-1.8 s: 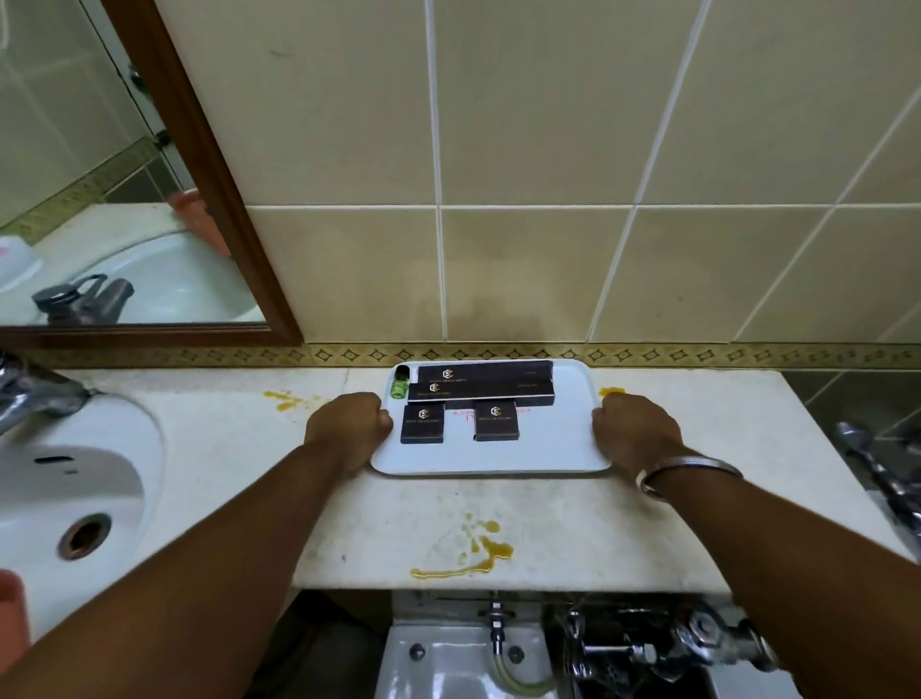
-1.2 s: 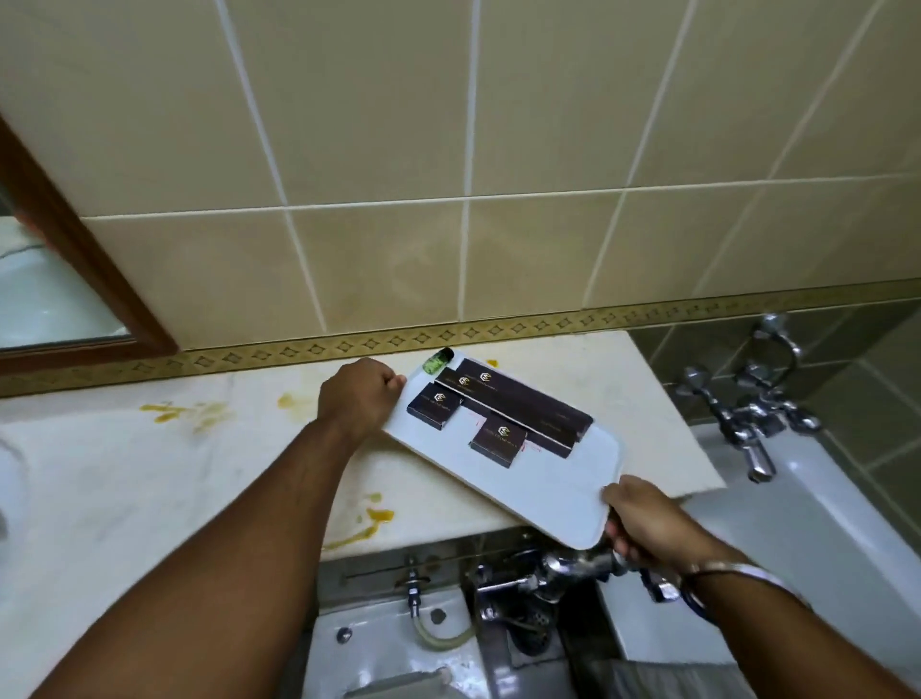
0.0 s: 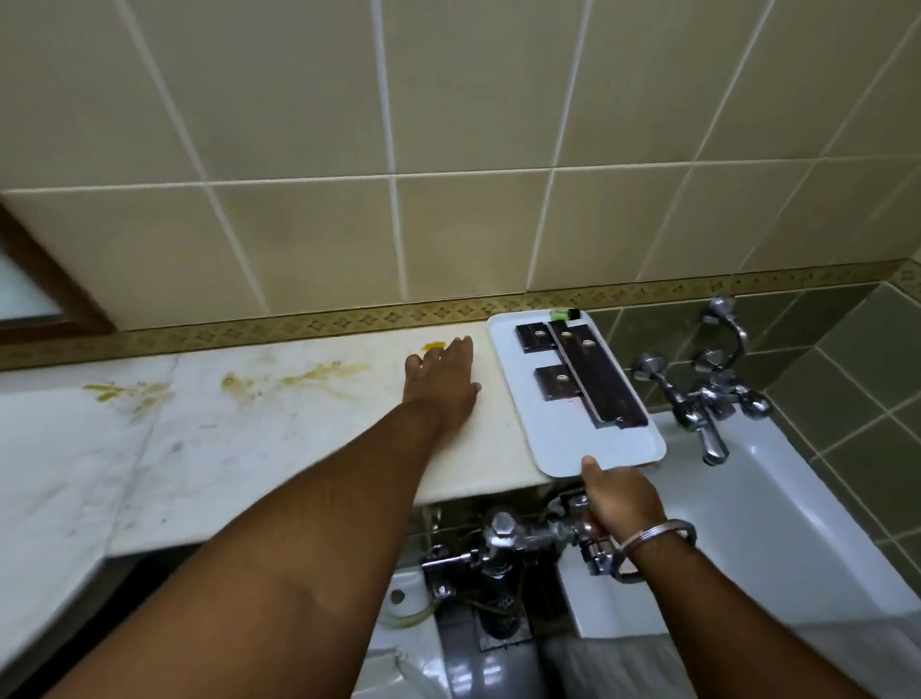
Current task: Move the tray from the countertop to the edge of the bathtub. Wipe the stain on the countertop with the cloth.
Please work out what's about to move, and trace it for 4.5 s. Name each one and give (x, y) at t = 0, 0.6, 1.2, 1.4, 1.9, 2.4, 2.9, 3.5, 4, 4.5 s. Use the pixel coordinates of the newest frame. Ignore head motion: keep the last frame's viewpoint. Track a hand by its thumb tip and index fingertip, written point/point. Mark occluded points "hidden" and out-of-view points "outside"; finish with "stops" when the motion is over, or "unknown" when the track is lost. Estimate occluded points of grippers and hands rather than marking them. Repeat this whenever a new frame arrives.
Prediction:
white tray with toiletries: (571, 391) hidden hidden hidden (541, 359) stops
green cloth: hidden outside outside outside (176, 496) (356, 420) (353, 395) (315, 390) (336, 401) (306, 442)
left hand: (474, 381)/(464, 338) outside outside outside (123, 476)/(129, 469) (92, 456)/(35, 424) (96, 463)/(34, 443) (95, 457)/(37, 436) (82, 458)/(31, 431) (82, 460)/(34, 431)
right hand: (590, 454)/(589, 500) outside outside outside (239, 474)/(225, 469) (365, 436)/(376, 384) (328, 384)/(339, 352) (300, 397)/(285, 377) (317, 414)/(302, 389) (292, 469)/(269, 451)

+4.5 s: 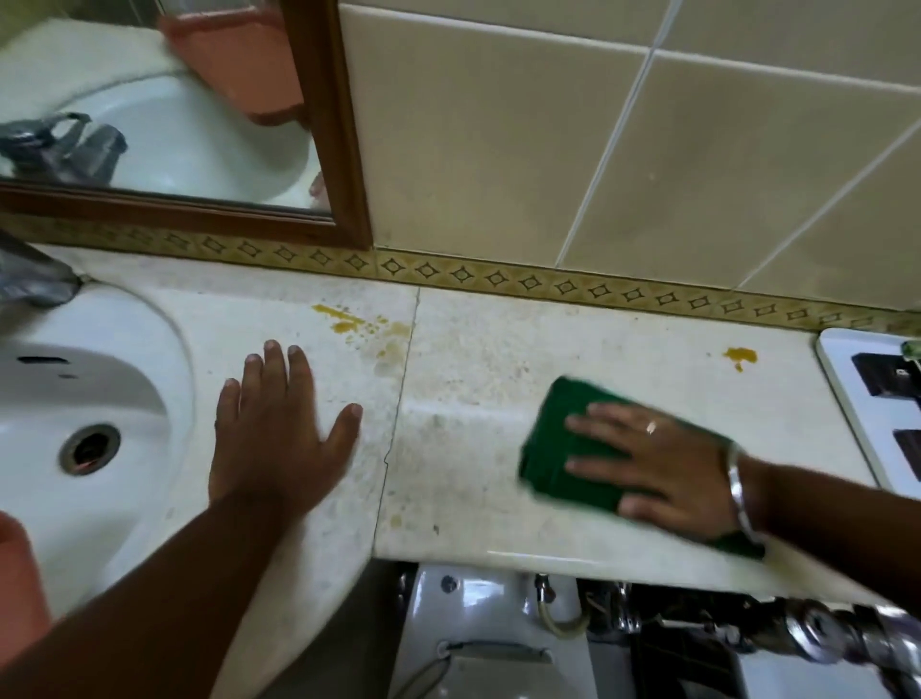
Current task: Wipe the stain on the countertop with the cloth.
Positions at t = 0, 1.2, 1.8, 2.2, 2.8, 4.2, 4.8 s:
green cloth: (626, 461) (550, 380) (524, 383) (560, 434) (378, 336) (342, 534) (451, 418)
left hand: (350, 406)/(290, 351) (348, 402)/(291, 346) (349, 399)/(292, 344) (283, 327)/(227, 285) (295, 327)/(241, 284) (269, 326)/(245, 285) (271, 328)/(247, 286)
right hand: (607, 493)/(560, 452) (504, 364)/(496, 311) (475, 383)/(458, 328) (515, 433)/(482, 378) (337, 320)/(307, 285) (324, 599)/(245, 573) (414, 426)/(360, 382)

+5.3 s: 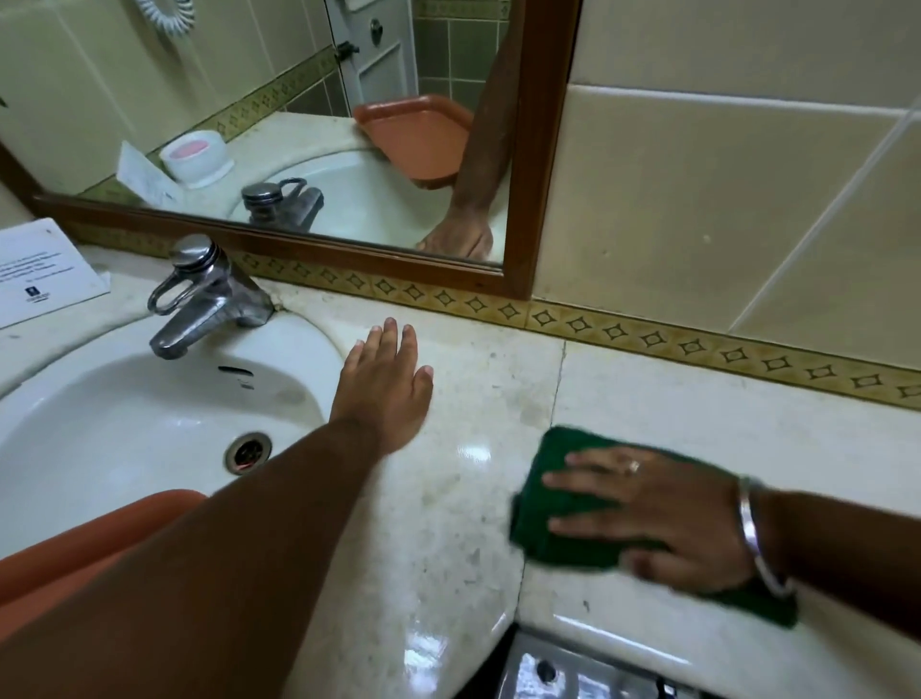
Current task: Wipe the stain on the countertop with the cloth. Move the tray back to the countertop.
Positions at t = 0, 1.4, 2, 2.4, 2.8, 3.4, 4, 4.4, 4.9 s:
green cloth: (640, 519) outside (882, 552) (880, 527) outside (841, 524) (514, 445) (512, 445) (460, 411)
left hand: (423, 366)/(407, 326) (705, 481)/(661, 407) (720, 478)/(669, 400) (714, 483)/(665, 405) (712, 482)/(667, 403) (824, 523)/(814, 449) (380, 604)/(396, 485) (529, 576)/(488, 459) (586, 486)/(562, 390)
right hand: (605, 550)/(542, 508) outside (858, 517)/(847, 444) (864, 486)/(867, 421) (920, 493)/(920, 428) outside (469, 421)/(459, 369) (514, 425)/(503, 368) (601, 460)/(616, 372)

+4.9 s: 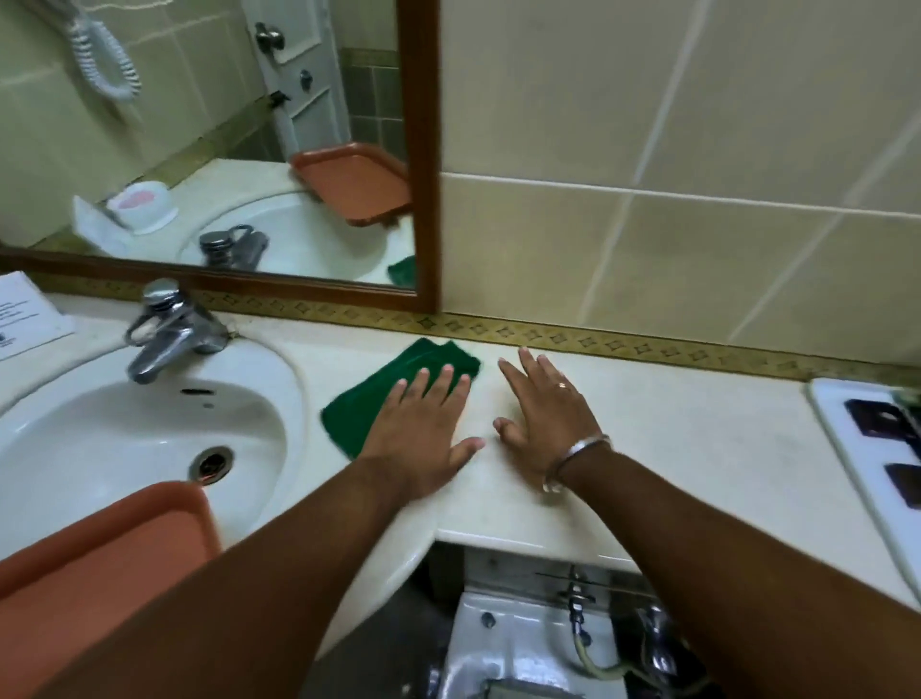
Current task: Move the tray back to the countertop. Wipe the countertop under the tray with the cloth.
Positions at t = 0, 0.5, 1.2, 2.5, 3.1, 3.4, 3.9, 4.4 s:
white tray with toiletries: (885, 464) outside outside (623, 413) (612, 408) stops
green cloth: (396, 399) (429, 393) (429, 393) (429, 393) (413, 409) (455, 411) outside outside
left hand: (480, 434)/(464, 372) (894, 426)/(840, 410) (762, 436)/(777, 443) (560, 450)/(568, 465) (410, 416)/(371, 413) (426, 421)/(424, 406) (871, 489)/(834, 446) (815, 591)/(771, 503)
right hand: (492, 418)/(500, 357) outside outside (748, 443)/(747, 439) (425, 377)/(453, 370) (506, 397)/(514, 393) outside (913, 486)/(897, 439)

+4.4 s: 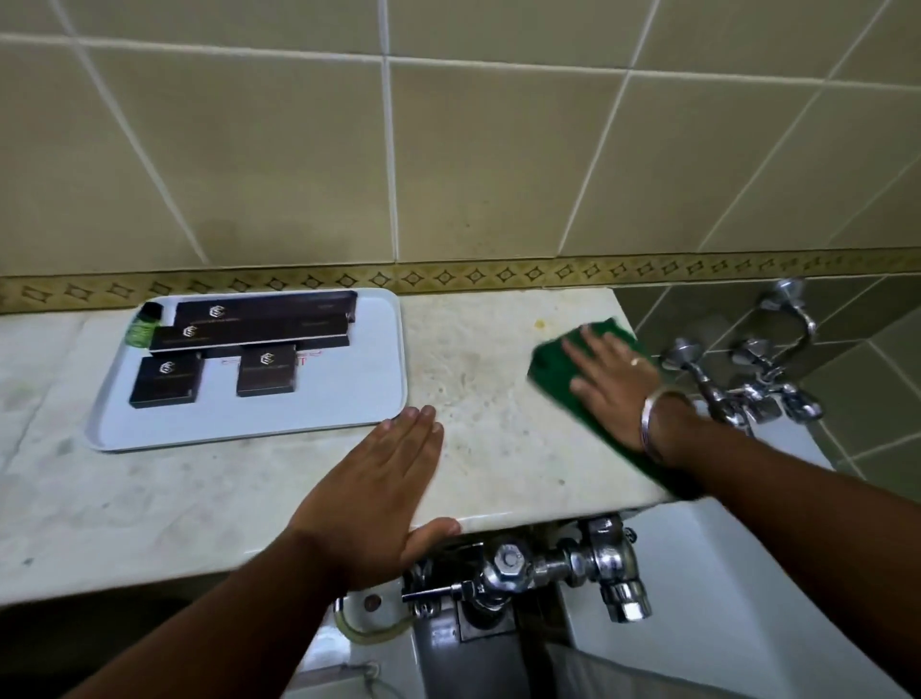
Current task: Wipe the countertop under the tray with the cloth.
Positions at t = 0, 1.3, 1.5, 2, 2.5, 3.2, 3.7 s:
green cloth: (604, 404) (530, 402) (586, 389) (540, 466) (556, 465) outside outside
left hand: (454, 519)/(434, 432) (453, 521)/(432, 438) (453, 518)/(434, 436) (443, 504)/(425, 419) (518, 450)/(469, 442) unknown
right hand: (573, 378)/(566, 333) (469, 409)/(469, 355) (535, 388)/(530, 339) (481, 489)/(460, 424) (605, 481)/(629, 509) outside outside

